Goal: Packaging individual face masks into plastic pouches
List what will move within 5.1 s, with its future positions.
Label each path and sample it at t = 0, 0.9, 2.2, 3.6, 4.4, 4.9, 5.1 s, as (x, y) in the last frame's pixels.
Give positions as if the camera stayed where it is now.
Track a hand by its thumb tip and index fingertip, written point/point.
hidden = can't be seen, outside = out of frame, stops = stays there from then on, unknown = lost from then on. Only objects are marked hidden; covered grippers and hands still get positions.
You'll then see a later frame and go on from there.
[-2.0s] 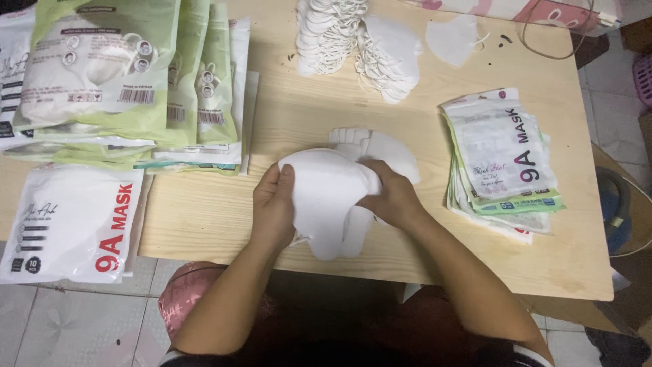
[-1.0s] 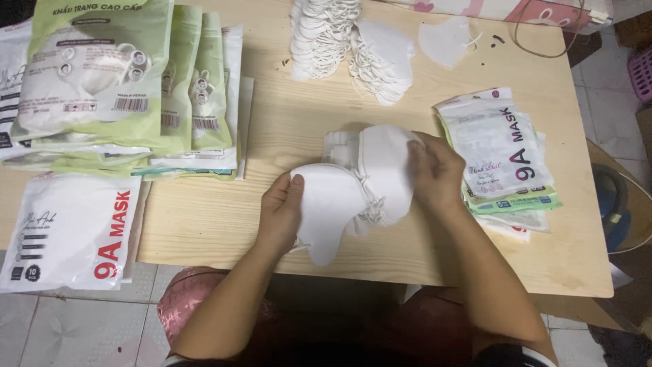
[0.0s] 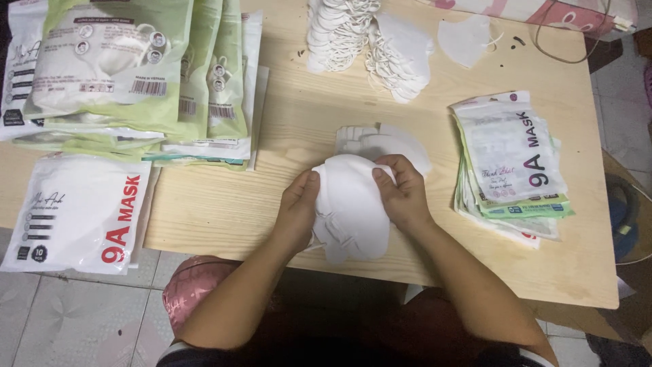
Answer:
stack of white face masks: (331, 219) (331, 210) (342, 206) (338, 203) (345, 213) (341, 202) (343, 207)
white folded face mask: (354, 204) (380, 185) (344, 206) hidden hidden hidden hidden
white folded face mask: hidden hidden (388, 169) (425, 174) (351, 213) (343, 202) hidden
white folded face mask: hidden hidden hidden hidden (398, 153) (385, 170) (386, 171)
left hand: (313, 173)/(329, 173) (313, 174)/(329, 171) (317, 174)/(329, 169) (310, 172)/(321, 168) (325, 180)/(334, 171) (312, 175)/(314, 155) (317, 180)/(332, 173)
right hand: (379, 168)/(377, 165) (418, 156)/(416, 149) (385, 168)/(412, 135) (440, 154)/(451, 133) (354, 189)/(358, 164) (385, 170)/(405, 139) (385, 170)/(411, 132)

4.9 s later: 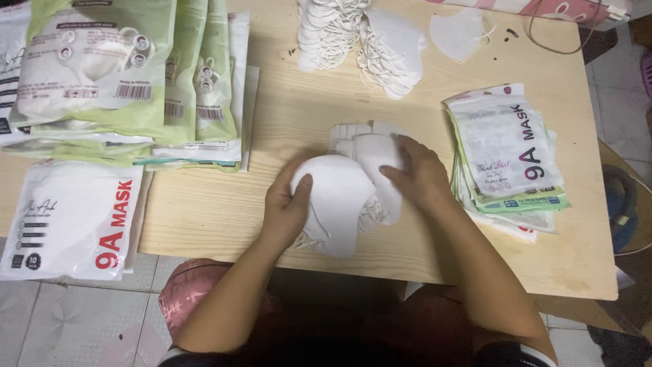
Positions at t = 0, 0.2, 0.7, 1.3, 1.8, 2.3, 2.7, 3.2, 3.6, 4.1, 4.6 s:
white folded face mask: (379, 168) (380, 169) (380, 168) (408, 160) (382, 193) (350, 216) (344, 214) (338, 204) hidden hidden hidden
white folded face mask: hidden hidden hidden hidden hidden hidden (391, 150) (378, 164) (381, 165) (409, 150) (351, 208)
left hand: (305, 176)/(306, 155) (310, 180)/(325, 172) (314, 181)/(323, 169) (314, 180)/(323, 169) (313, 179)/(321, 167) (311, 172)/(324, 165) (320, 179)/(329, 174) (308, 172)/(319, 168) (308, 172)/(318, 168) (308, 171)/(318, 167) (310, 172)/(323, 172)
right hand: (379, 168)/(398, 136) (378, 168)/(403, 129) (400, 158)/(404, 139) (447, 134)/(451, 130) (387, 172)/(381, 167) (366, 175)/(365, 171) (357, 175)/(356, 171) (380, 165)/(395, 134) (382, 167)/(403, 132) (454, 128)/(457, 125) (368, 169)/(370, 164)

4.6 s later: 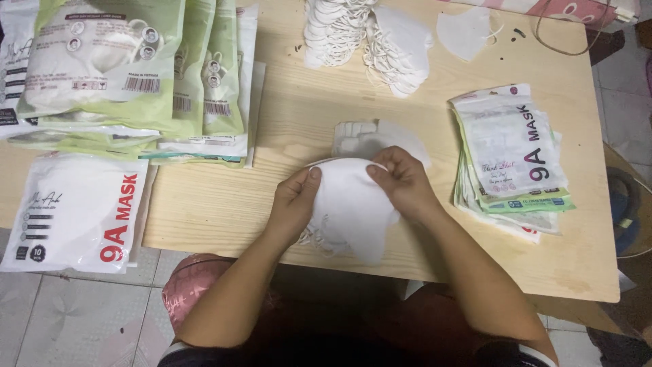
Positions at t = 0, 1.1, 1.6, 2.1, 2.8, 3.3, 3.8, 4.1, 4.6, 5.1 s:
stack of white face masks: (336, 209) (342, 204) (340, 202) (335, 211) (345, 204) (346, 206) (347, 205) (345, 206) (341, 210) (353, 197)
white folded face mask: hidden (383, 162) (425, 148) (355, 202) (347, 204) hidden hidden hidden hidden hidden
white folded face mask: hidden hidden hidden hidden hidden (383, 160) (394, 170) (432, 154) (368, 202) (376, 192)
left hand: (314, 169)/(327, 169) (313, 171)/(326, 168) (311, 168)/(322, 165) (313, 169)/(328, 169) (315, 171)/(327, 166) (317, 172)/(327, 167) (326, 175)/(329, 155) (326, 181)/(336, 170) (329, 158)/(347, 163) (354, 143)/(369, 160)
right hand: (372, 167)/(374, 162) (386, 163)/(402, 134) (454, 129)/(465, 120) (367, 171)/(370, 162) (388, 150)/(395, 144) (378, 165)/(402, 131) (409, 148)/(413, 134) (470, 127)/(484, 117) (386, 165)/(395, 158) (395, 157)/(402, 151)

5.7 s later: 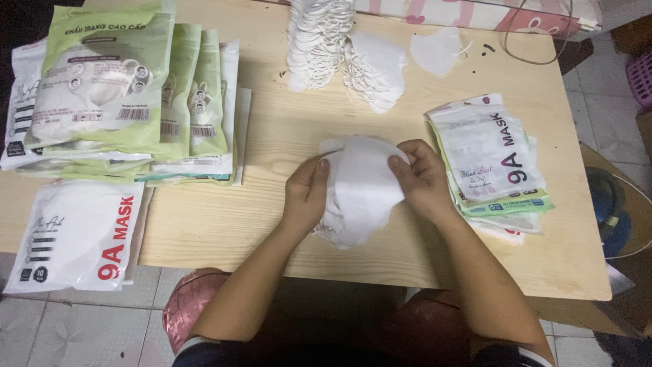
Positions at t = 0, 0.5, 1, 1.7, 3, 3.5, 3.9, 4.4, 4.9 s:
stack of white face masks: (338, 204) (350, 209) (289, 188) (312, 200) (332, 199) (283, 178) (284, 179) (293, 184) (314, 194)
white folded face mask: (365, 188) (357, 209) (291, 188) hidden hidden hidden hidden hidden hidden
white folded face mask: hidden hidden (378, 169) (383, 170) (335, 199) (285, 178) hidden hidden hidden
small bunch of white face masks: hidden hidden (354, 203) (354, 203) (354, 203) (344, 208) (343, 210) (373, 183) (372, 199)
left hand: (322, 156)/(335, 153) (320, 175)/(336, 172) (253, 156)/(267, 148) (282, 164)/(292, 157) (294, 171)/(310, 166) (244, 161)/(253, 150) (245, 162)/(254, 152) (257, 160)/(265, 153) (284, 167)/(294, 161)
right hand: (392, 160)/(392, 155) (372, 175)/(371, 170) (390, 159)/(396, 146) (392, 171)/(404, 143) (352, 183)/(358, 176) (341, 200)/(363, 163) (340, 205)/(349, 165) (382, 174)/(393, 145) (405, 151)/(401, 142)

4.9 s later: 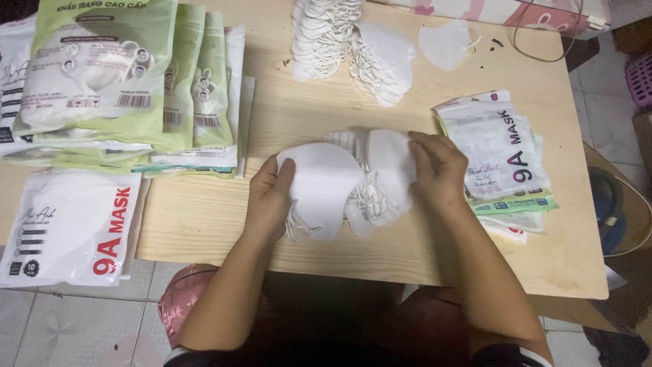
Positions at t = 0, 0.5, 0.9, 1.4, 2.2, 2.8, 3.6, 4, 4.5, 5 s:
stack of white face masks: (319, 188) (329, 191) (334, 205) (343, 207) (333, 198) (331, 197) (332, 206) (342, 211) (335, 204) (337, 205)
white folded face mask: (391, 168) (394, 194) (349, 207) (347, 206) (335, 198) hidden hidden hidden hidden hidden
white folded face mask: hidden hidden hidden hidden (386, 166) (392, 168) (352, 210) (346, 212) (336, 204) hidden
left hand: (288, 158)/(298, 153) (299, 164)/(311, 157) (311, 171)/(328, 167) (318, 177)/(332, 171) (302, 166)/(317, 162) (303, 166)/(316, 162) (312, 169)/(331, 166) (319, 175)/(331, 166) (309, 171)/(314, 148) (322, 183)/(333, 174)
right hand: (412, 145)/(409, 136) (412, 152)/(412, 143) (363, 171)/(359, 163) (360, 173)/(354, 169) (376, 170)/(404, 131) (398, 152)/(406, 135) (351, 181)/(358, 172) (347, 184)/(353, 176) (372, 172)/(395, 134) (403, 148)/(406, 140)

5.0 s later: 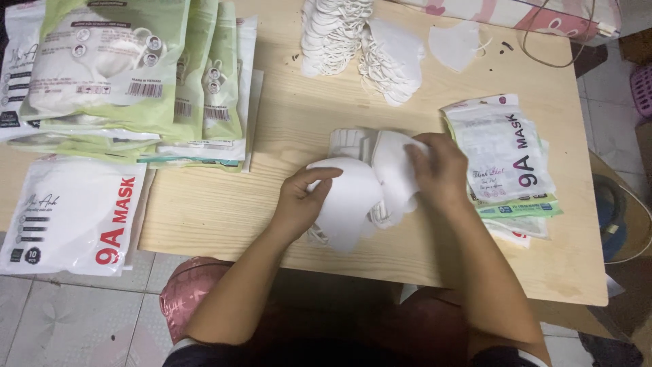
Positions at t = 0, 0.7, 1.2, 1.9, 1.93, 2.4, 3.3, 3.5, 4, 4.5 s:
white folded face mask: (397, 168) (364, 206) (352, 202) (355, 212) (355, 212) (351, 209) hidden hidden hidden hidden
white folded face mask: hidden hidden hidden hidden hidden (389, 171) (425, 160) (439, 158) (361, 200) (370, 185)
left hand: (329, 180)/(340, 171) (327, 163)/(343, 172) (324, 167)/(344, 179) (338, 176)/(347, 177) (338, 177)/(347, 178) (327, 172)/(336, 164) (326, 179)/(338, 171) (326, 180)/(338, 171) (321, 161)/(340, 172) (317, 161)/(334, 173)
right hand: (411, 148)/(413, 140) (377, 174)/(381, 160) (364, 171)/(368, 165) (369, 169)/(369, 164) (369, 170)/(368, 164) (387, 164)/(405, 135) (456, 133)/(467, 124) (475, 131)/(488, 129) (375, 170)/(379, 164) (409, 157)/(411, 152)

